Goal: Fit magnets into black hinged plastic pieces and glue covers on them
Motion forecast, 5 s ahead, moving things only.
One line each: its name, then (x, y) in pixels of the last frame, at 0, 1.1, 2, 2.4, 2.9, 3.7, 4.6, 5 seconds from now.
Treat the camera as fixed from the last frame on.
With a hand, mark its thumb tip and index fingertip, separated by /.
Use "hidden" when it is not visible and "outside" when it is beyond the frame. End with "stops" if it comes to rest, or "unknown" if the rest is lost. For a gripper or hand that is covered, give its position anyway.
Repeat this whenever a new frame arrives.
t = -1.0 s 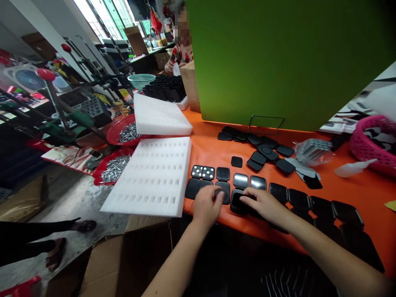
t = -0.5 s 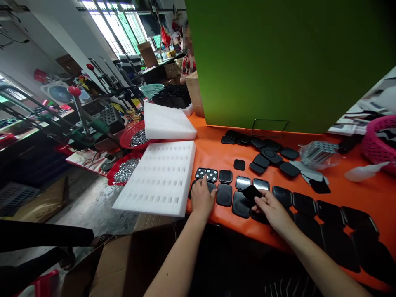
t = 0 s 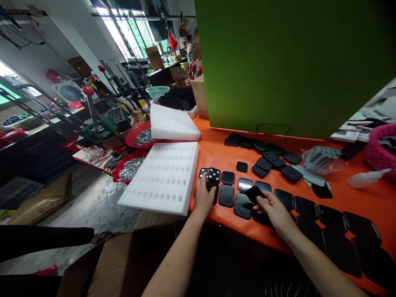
black hinged plastic piece: (202, 176) (202, 176) (202, 176) (202, 176) (202, 176) (202, 175) (240, 198) (216, 212)
black hinged plastic piece: (212, 184) (238, 220) (240, 220) (238, 217) (234, 216) (204, 202) (208, 190) (208, 190)
black square cover: (254, 194) (238, 208) (238, 208) (237, 209) (232, 209) (203, 189) (211, 180) (211, 180)
left hand: (215, 187)/(205, 172) (244, 228)/(241, 207) (244, 223)/(242, 206) (240, 213)/(241, 204) (236, 213)/(236, 207) (206, 196)/(204, 191) (229, 196)/(230, 187) (222, 220)/(223, 207)
right hand: (256, 196)/(256, 196) (243, 205)/(247, 212) (241, 203)/(250, 213) (241, 204)/(242, 207) (242, 204)/(238, 213) (205, 167)/(206, 170) (246, 173)/(248, 181) (241, 168)/(242, 165)

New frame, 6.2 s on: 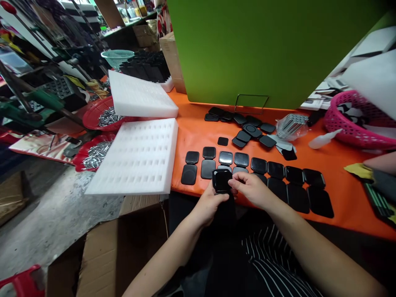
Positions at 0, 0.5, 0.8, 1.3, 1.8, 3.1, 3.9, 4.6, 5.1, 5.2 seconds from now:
black hinged plastic piece: (224, 194) (224, 195) (222, 196) (222, 196) (222, 197) (175, 170) (184, 152) (183, 156) stops
black square cover: (223, 180) (222, 180) (221, 180) (221, 181) (223, 186) (172, 156) (185, 150) stops
left hand: (231, 196)/(229, 180) (229, 198)/(229, 181) (228, 198)/(228, 181) (228, 199)/(226, 181) (227, 191)/(228, 182) (176, 159)/(164, 146) (185, 153)/(182, 141) (195, 171)/(190, 160) (190, 166)/(183, 156) (189, 165)/(182, 155)
right hand: (229, 181)/(235, 188) (227, 181)/(233, 188) (227, 181)/(233, 188) (227, 181)/(234, 188) (228, 181)/(230, 188) (184, 189)/(179, 176) (198, 178)/(193, 169) (250, 184)/(243, 179) (208, 190)/(203, 187) (205, 191)/(200, 189)

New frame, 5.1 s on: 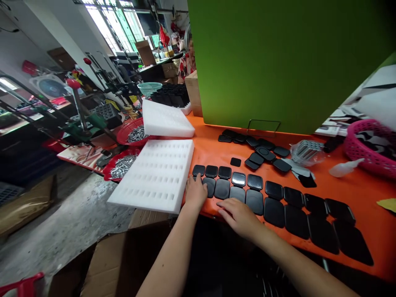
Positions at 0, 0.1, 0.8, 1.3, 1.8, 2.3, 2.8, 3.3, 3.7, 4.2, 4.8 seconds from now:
black hinged plastic piece: (197, 175) (198, 175) (198, 199) (174, 214) (78, 193) (110, 170) (119, 162) (124, 166) (120, 164) (120, 164) hidden
black hinged plastic piece: (210, 181) (210, 181) (210, 181) (210, 181) (210, 181) (210, 181) (210, 181) (210, 181) (208, 181) (187, 175) (112, 166)
black square cover: (211, 171) (211, 171) (211, 171) (211, 171) (211, 171) (211, 171) (211, 171) (211, 171) (208, 170) (201, 164) hidden
black square cover: (199, 170) (199, 170) (202, 186) (184, 197) (100, 185) (120, 176) (126, 169) hidden hidden hidden hidden
left hand: (204, 183)/(197, 173) (203, 182)/(197, 172) (197, 199)/(191, 182) (167, 218)/(167, 207) (71, 193)/(68, 186) (110, 166)/(114, 159) (117, 158)/(121, 153) (125, 162)/(129, 156) (217, 207)/(214, 190) (179, 185)/(177, 180) (113, 161)/(112, 159)
right hand: (222, 210)/(216, 206) (219, 211)/(214, 208) (218, 198)/(210, 186) (194, 194)/(182, 181) (182, 198)/(177, 184) (178, 198)/(175, 183) (177, 198)/(175, 183) (183, 185)/(181, 174) (209, 169)/(211, 167) (208, 159)/(206, 163) (225, 173)/(220, 176)

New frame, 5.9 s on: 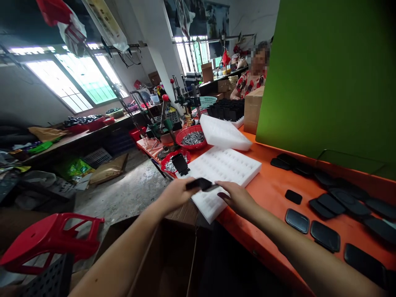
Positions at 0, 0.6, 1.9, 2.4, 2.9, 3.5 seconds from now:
black hinged plastic piece: (202, 184) (183, 166) hidden hidden hidden hidden
black hinged plastic piece: (296, 225) (296, 225) (191, 171) (188, 170) (185, 167) hidden
black hinged plastic piece: (324, 240) (324, 240) (326, 252) (303, 237) (277, 220) (192, 173)
left hand: (199, 188)/(199, 186) (185, 171)/(183, 170) (183, 167)/(180, 163) (186, 162)/(184, 162) (211, 183)/(210, 172) (185, 172)/(182, 169)
right hand: (221, 193)/(216, 185) (220, 198)/(217, 190) (345, 248)/(304, 233) unknown

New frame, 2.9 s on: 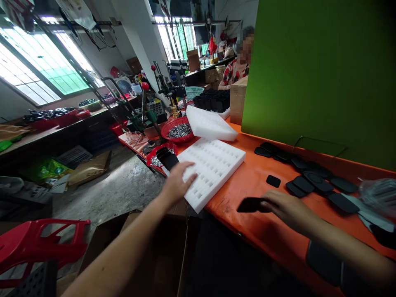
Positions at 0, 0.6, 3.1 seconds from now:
black hinged plastic piece: (255, 205) (171, 165) hidden
black hinged plastic piece: (358, 280) (358, 280) (182, 171)
left hand: (196, 175)/(195, 164) (170, 165)/(168, 163) (177, 170)/(174, 164)
right hand: (263, 203)/(264, 208) (258, 209)/(254, 196) (315, 235)/(303, 229)

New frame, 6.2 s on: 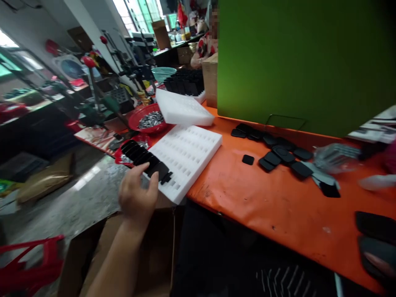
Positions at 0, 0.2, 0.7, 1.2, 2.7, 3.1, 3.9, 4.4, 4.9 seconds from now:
black hinged plastic piece: hidden (320, 221) (152, 172) (163, 174) stops
black hinged plastic piece: hidden hidden hidden hidden (251, 187) (256, 184) (270, 178) (269, 224) (265, 225)
hinged piece with shiny inside: hidden hidden hidden hidden (248, 196) (268, 187) stops
black hinged plastic piece: hidden hidden hidden hidden (244, 201) (247, 201) (253, 200) stops
left hand: (164, 176)/(158, 167) (242, 235)/(240, 212) (145, 176)/(140, 170) (162, 173)/(156, 173) (234, 187)/(240, 181) (270, 213)/(276, 193) (275, 196)/(277, 187) (269, 247)/(277, 222) (263, 246)/(263, 212)

